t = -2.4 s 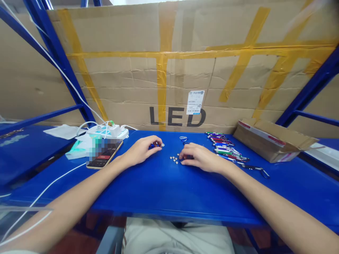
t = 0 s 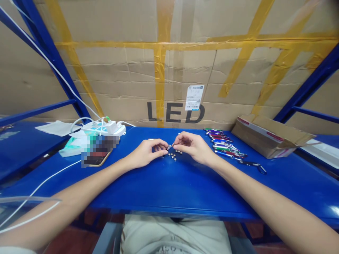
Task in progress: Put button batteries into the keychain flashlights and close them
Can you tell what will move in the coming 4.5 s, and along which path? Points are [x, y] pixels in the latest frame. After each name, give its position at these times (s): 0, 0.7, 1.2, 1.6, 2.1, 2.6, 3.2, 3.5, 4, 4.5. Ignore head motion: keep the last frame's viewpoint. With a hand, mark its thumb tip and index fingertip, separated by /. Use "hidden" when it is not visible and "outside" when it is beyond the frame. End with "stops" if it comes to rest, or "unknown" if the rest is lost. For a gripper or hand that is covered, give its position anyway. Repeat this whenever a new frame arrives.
left hand: [169, 152]/[169, 149] [169, 153]/[170, 150] [168, 150]/[168, 149] [167, 150]/[168, 147] [162, 149]/[163, 148] [163, 149]/[163, 149] [162, 151]/[164, 149] [164, 151]/[165, 149] stops
right hand: [173, 147]/[176, 145] [171, 150]/[173, 147] [170, 150]/[171, 148] [170, 151]/[174, 146] [175, 160]/[177, 161] [176, 162]/[176, 161] [178, 163]/[179, 164] [179, 158]/[179, 157] [181, 151]/[181, 152] [180, 151]/[181, 151]

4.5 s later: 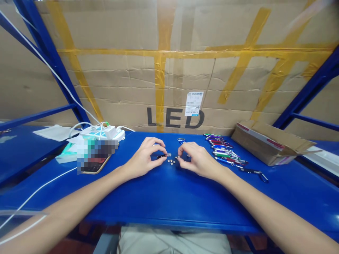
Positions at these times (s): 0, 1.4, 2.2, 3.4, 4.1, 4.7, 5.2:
left hand: [165, 157]/[166, 155] [167, 157]/[167, 155] [168, 155]/[168, 153] [164, 149]/[160, 146] [165, 156]/[165, 152] [165, 155]/[169, 150] [165, 154]/[166, 152]
right hand: [180, 158]/[180, 158] [172, 156]/[172, 156] [173, 152]/[174, 152] [174, 163]/[175, 162] [176, 164]/[176, 165] [176, 166]/[176, 167] [178, 169]/[180, 167]

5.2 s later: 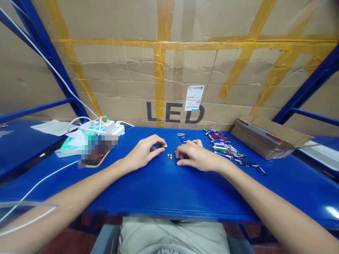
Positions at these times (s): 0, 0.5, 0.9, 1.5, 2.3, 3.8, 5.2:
silver button battery: hidden [176, 152] [176, 152] [176, 152] [174, 149] [169, 150] hidden
left hand: [164, 148]/[166, 146] [166, 150]/[167, 148] [166, 150]/[167, 148] [166, 151]/[167, 148] [166, 153]/[168, 151] [168, 154]/[168, 151] [163, 147]/[165, 139]
right hand: [177, 162]/[179, 160] [183, 165]/[185, 166] [182, 164]/[184, 164] [178, 153]/[179, 152] [174, 149]/[174, 151] [169, 151]/[171, 154] [171, 157]/[166, 159]

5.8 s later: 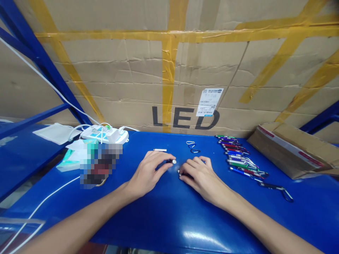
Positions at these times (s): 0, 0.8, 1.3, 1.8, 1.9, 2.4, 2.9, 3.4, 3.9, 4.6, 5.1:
black keychain flashlight body: [170, 162] [169, 160] [169, 161] [170, 161] [169, 161] [171, 160] [171, 166] [171, 165] [172, 165] [172, 164] [174, 168]
small dark flashlight insert: hidden hidden hidden hidden hidden hidden hidden hidden [200, 166] [199, 168] [186, 170]
left hand: [171, 164]/[174, 160] [172, 164]/[172, 160] [172, 164]/[173, 161] [173, 165]/[173, 162] [172, 165]/[173, 162] [172, 163]/[173, 155] [173, 166]/[172, 163] [173, 166]/[173, 164] [173, 166]/[172, 162] [175, 168]/[175, 161] [178, 172]/[175, 169]
right hand: [181, 175]/[182, 177] [183, 177]/[183, 179] [189, 167]/[189, 169] [190, 169]/[188, 165] [188, 169]/[185, 165] [184, 174]/[185, 173] [184, 176]/[184, 174] [187, 172]/[188, 168] [207, 168]/[207, 167] [203, 170]/[202, 172] [189, 171]/[189, 171]

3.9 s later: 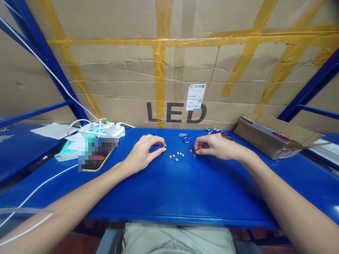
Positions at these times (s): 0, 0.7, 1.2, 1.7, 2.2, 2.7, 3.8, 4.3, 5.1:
black keychain flashlight body: [164, 147] [164, 148] [166, 151] stops
small dark flashlight insert: [191, 151] [190, 153] [176, 150] [173, 151] stops
left hand: [164, 148]/[164, 146] [166, 150]/[167, 145] [169, 154]/[167, 152] stops
right hand: [196, 152]/[197, 152] [193, 155]/[192, 157] [178, 150]/[179, 151] [176, 150]/[176, 152] [173, 150]/[176, 152] [171, 151]/[174, 149] [169, 146]/[176, 157] [171, 146]/[175, 149] [173, 150]/[175, 154]

